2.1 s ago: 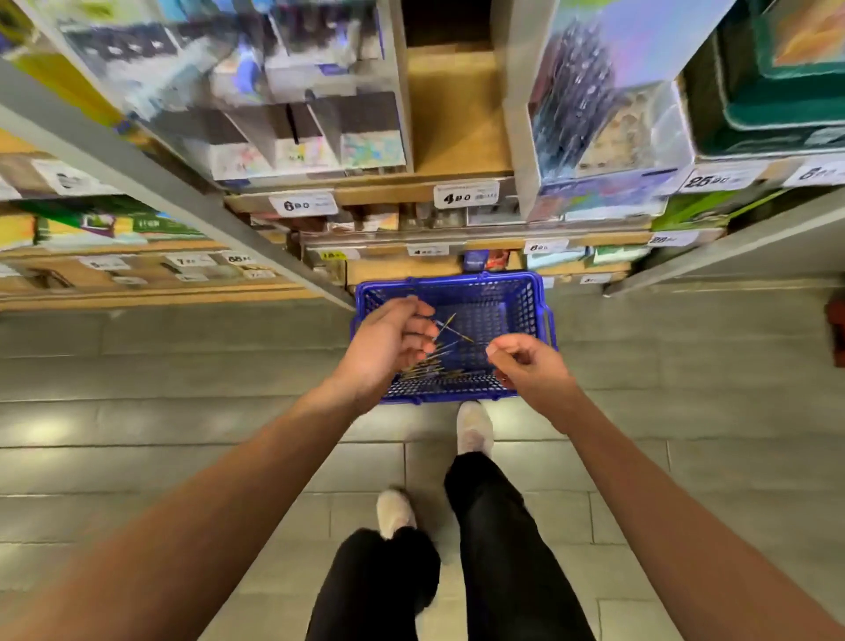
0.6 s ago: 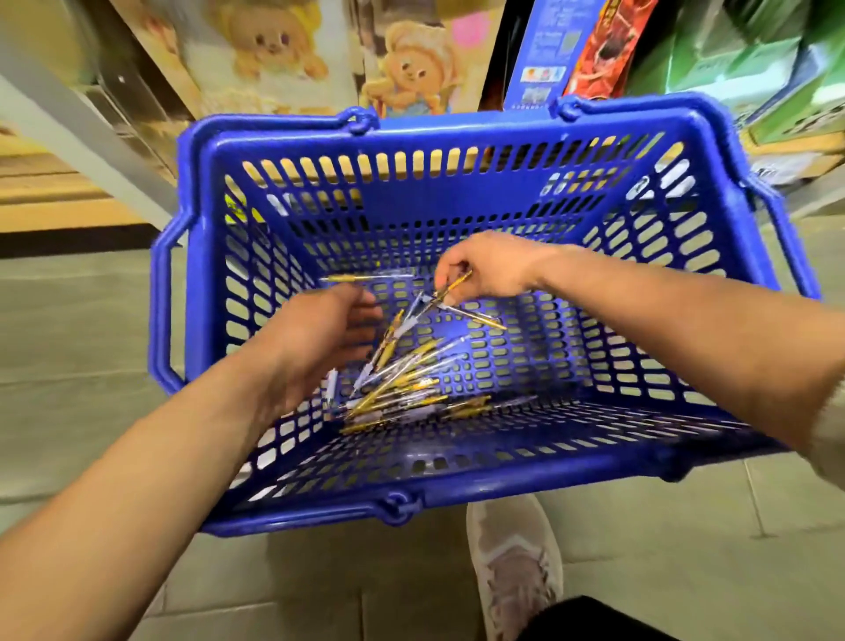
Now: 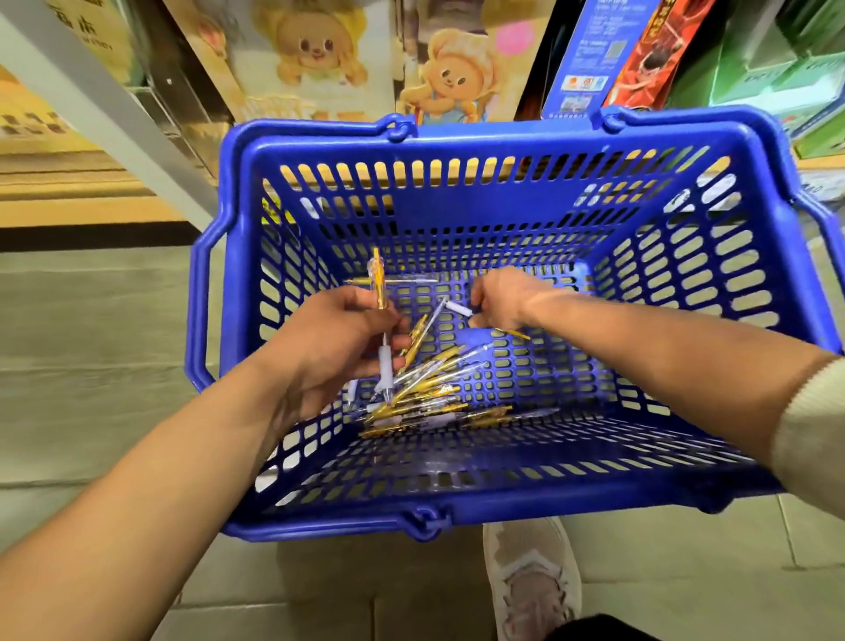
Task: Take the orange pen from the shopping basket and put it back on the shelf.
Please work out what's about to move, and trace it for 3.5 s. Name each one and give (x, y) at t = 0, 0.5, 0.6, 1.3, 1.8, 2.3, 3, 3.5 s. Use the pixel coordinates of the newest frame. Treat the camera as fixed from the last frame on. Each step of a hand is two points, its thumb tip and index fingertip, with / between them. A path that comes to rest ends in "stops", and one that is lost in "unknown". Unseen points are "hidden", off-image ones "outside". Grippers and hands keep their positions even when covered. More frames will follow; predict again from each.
bunch of orange pens: hidden hidden hidden (376, 311) (351, 303) (345, 310) (364, 333) (352, 306)
orange pen with lilac grip: (382, 321) (371, 300) (381, 307) hidden hidden hidden hidden hidden
orange pen with lilac grip: (486, 320) (467, 332) (436, 339) hidden hidden hidden hidden hidden
orange pen with lilac grip: (407, 349) (407, 349) (407, 349) (407, 349) (407, 349) (390, 376) (378, 350) hidden
left hand: (392, 317)/(396, 315) (386, 297)/(393, 294) (392, 304)/(400, 306) (384, 312)/(395, 302) (358, 299)/(371, 290) (357, 307)/(369, 299) (379, 323)/(394, 320) (375, 302)/(382, 302)
right hand: (474, 322)/(480, 309) (451, 310)/(448, 311) (431, 307)/(427, 303) (449, 364)/(439, 346) (498, 342)/(483, 341) (423, 341)/(411, 338) (359, 287)/(374, 303) (382, 367)/(356, 362)

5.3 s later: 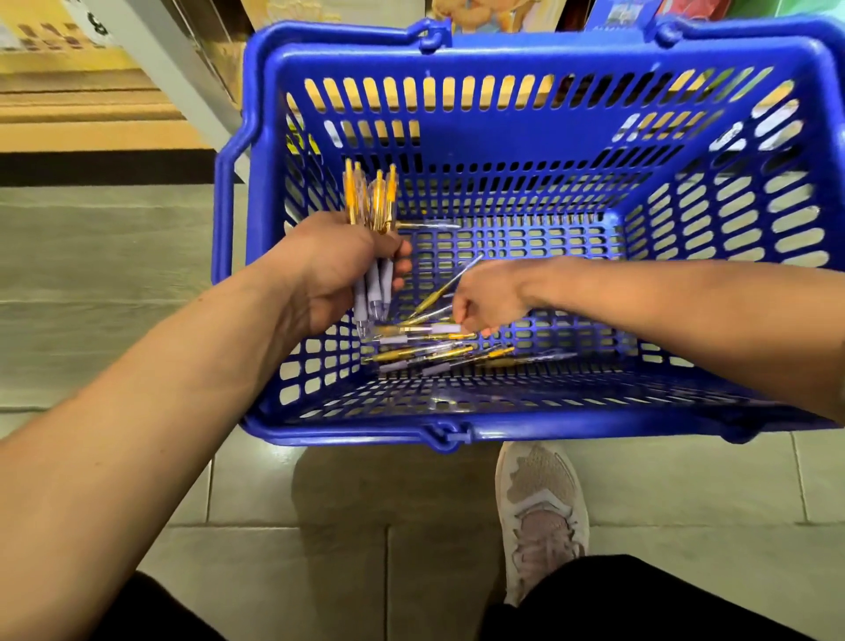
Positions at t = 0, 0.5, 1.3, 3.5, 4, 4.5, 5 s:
bunch of orange pens: (371, 244) (356, 240) (381, 247) (371, 239) (382, 248) (368, 231) (365, 228)
orange pen with lilac grip: (422, 329) (368, 221) hidden hidden hidden hidden hidden
orange pen with lilac grip: hidden hidden hidden (423, 315) (407, 250) hidden hidden
orange pen with lilac grip: hidden hidden hidden hidden hidden (420, 340) (444, 316)
left hand: (394, 247)/(403, 246) (367, 254)/(387, 254) (404, 240)/(411, 238) (406, 228)/(408, 239) (419, 245)/(426, 252) (398, 220)/(404, 237) (395, 213)/(399, 230)
right hand: (462, 323)/(468, 328) (395, 281)/(389, 290) (495, 352)/(493, 341) (433, 307)/(434, 302) (418, 212)/(409, 219) (444, 334)/(435, 329) (461, 303)/(462, 299)

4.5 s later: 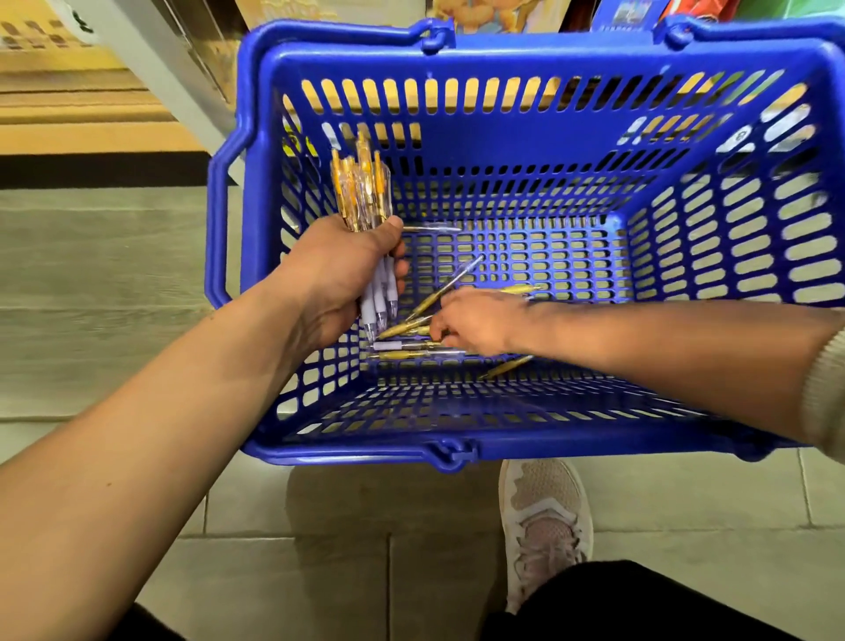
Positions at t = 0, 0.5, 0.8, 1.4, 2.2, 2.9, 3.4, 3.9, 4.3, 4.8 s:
bunch of orange pens: (367, 235) (364, 233) (365, 226) (412, 217) (433, 225) hidden hidden hidden hidden hidden
orange pen with lilac grip: (420, 345) (445, 320) (488, 215) (437, 205) hidden hidden hidden hidden hidden hidden
left hand: (398, 224)/(404, 242) (395, 217)/(399, 234) (397, 214)/(399, 224) (446, 215)/(459, 218) (466, 229)/(471, 234) unknown
right hand: (444, 339)/(435, 333) (462, 307)/(463, 303) (489, 197)/(485, 209) (478, 220)/(458, 219) (469, 214)/(458, 215) unknown

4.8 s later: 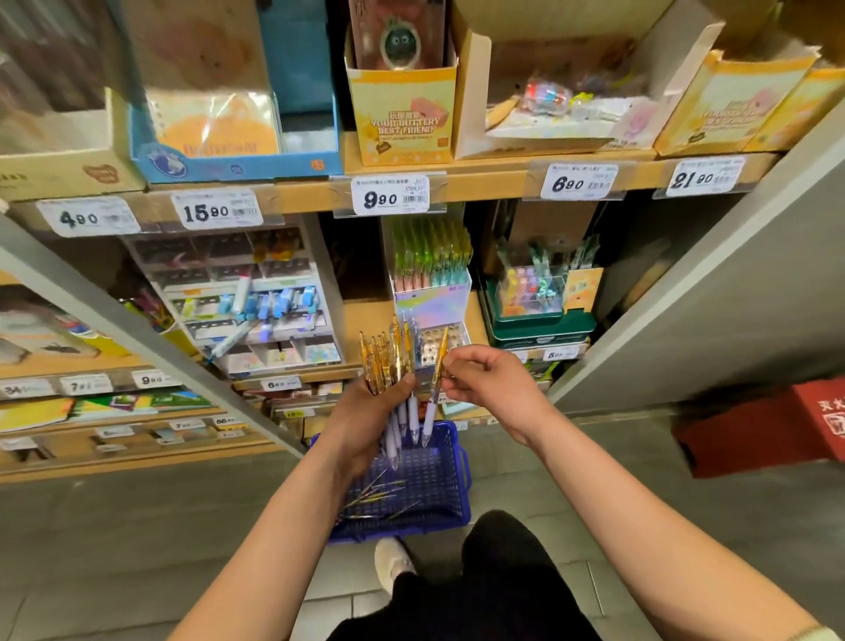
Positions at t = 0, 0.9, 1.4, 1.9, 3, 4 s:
bunch of orange pens: (392, 386) (392, 351) (394, 347) (396, 343) (394, 348) (398, 350)
orange pen with lilac grip: (434, 386) (443, 312) (429, 325) hidden hidden hidden
left hand: (409, 373)/(411, 387) (409, 340)/(409, 350) (410, 333)/(410, 342) (415, 330)/(414, 338) (415, 334)/(415, 336) (422, 337)/(424, 340)
right hand: (446, 365)/(441, 364) (446, 309)/(445, 309) (436, 318)/(438, 328) (428, 306)/(428, 317) (446, 307)/(448, 307) (425, 313)/(420, 312)

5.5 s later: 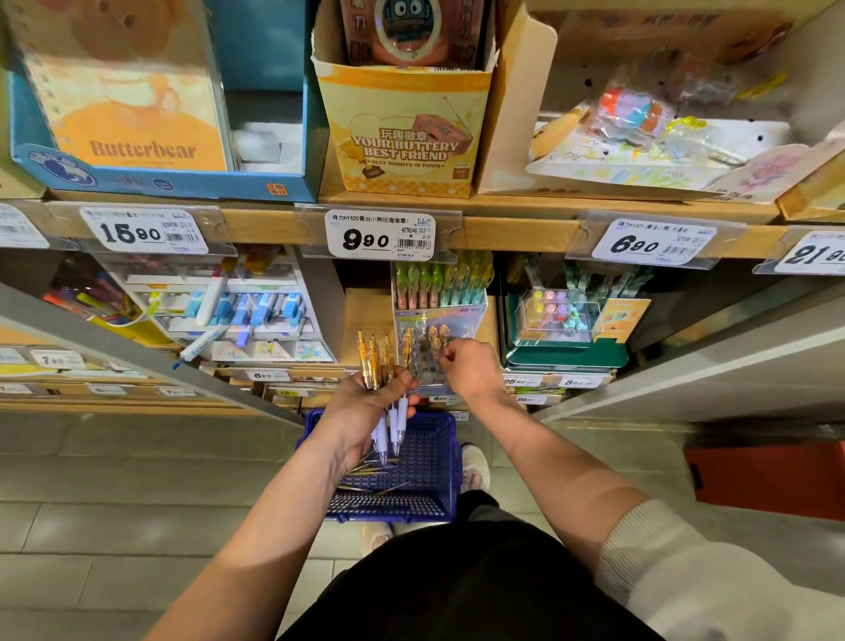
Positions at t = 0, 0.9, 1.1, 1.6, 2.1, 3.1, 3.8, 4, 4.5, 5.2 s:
orange pen with lilac grip: hidden (475, 331) (465, 329) (446, 347) hidden hidden hidden hidden hidden hidden
orange pen with lilac grip: hidden hidden hidden hidden (408, 392) (445, 345) (449, 360) hidden hidden hidden
orange pen with lilac grip: hidden hidden hidden hidden hidden hidden hidden (408, 389) (471, 348) (449, 359)
right hand: (446, 359)/(447, 365) (485, 327)/(481, 331) (473, 329)/(475, 325) (453, 350)/(452, 353) (426, 362)/(423, 360) (450, 345)/(452, 338) (449, 368)/(448, 378) (425, 362)/(425, 363) (490, 335)/(489, 331) (458, 358)/(455, 356)

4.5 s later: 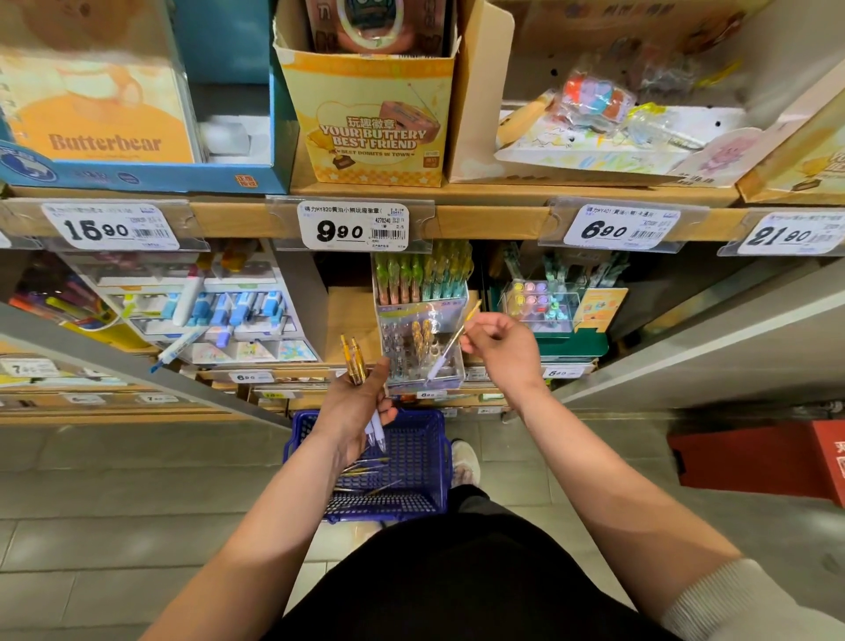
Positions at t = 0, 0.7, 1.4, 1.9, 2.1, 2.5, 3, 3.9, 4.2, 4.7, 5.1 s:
orange pen with lilac grip: (453, 341) (433, 352) hidden hidden hidden hidden hidden hidden hidden hidden hidden
orange pen with lilac grip: hidden hidden (393, 377) (446, 349) (447, 351) (431, 351) (424, 357) hidden hidden hidden hidden
orange pen with lilac grip: hidden hidden (381, 373) (367, 371) (363, 375) (370, 386) (378, 379) (399, 386) (410, 376) (421, 373) (459, 343)
left hand: (388, 361)/(386, 373) (379, 362)/(378, 371) (404, 373)/(404, 368) (376, 359)/(391, 366) (368, 367)/(382, 371) (371, 377)/(366, 379) (378, 367)/(381, 365) (407, 379)/(407, 373) (410, 375)/(414, 370) (416, 374)/(421, 370) (390, 375)/(395, 371)
right hand: (471, 327)/(471, 324) (441, 352)/(439, 350) (402, 354)/(403, 356) (464, 344)/(461, 339) (458, 351)/(456, 350) (436, 353)/(433, 348) (432, 358)/(427, 356) (415, 356)/(417, 357) (423, 361)/(425, 356) (441, 353)/(438, 347) (472, 342)/(472, 337)

